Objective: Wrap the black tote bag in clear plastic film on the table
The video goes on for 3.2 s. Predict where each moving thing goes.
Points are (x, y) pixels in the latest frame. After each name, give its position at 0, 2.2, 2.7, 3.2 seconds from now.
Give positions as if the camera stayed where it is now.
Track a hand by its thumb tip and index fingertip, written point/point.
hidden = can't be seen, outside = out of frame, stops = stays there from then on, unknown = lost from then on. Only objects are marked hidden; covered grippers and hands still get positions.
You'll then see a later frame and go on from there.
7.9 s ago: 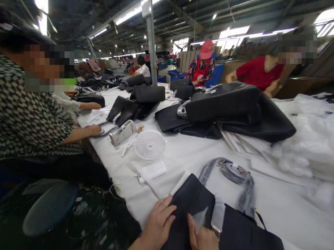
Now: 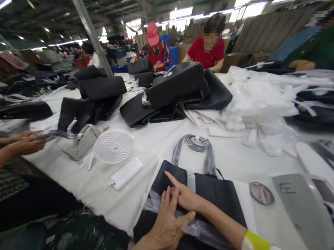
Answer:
small piece of clear tape: hidden outside outside (216, 248)
right hand: (171, 190)/(167, 171) outside outside (218, 249)/outside

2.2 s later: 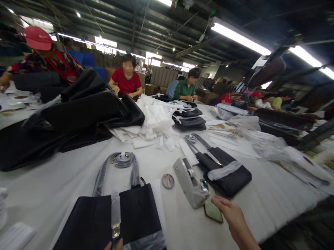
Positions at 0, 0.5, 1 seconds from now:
small piece of clear tape: (210, 197) (203, 207) outside
right hand: (211, 196)/(210, 199) (207, 210)/(208, 217) outside

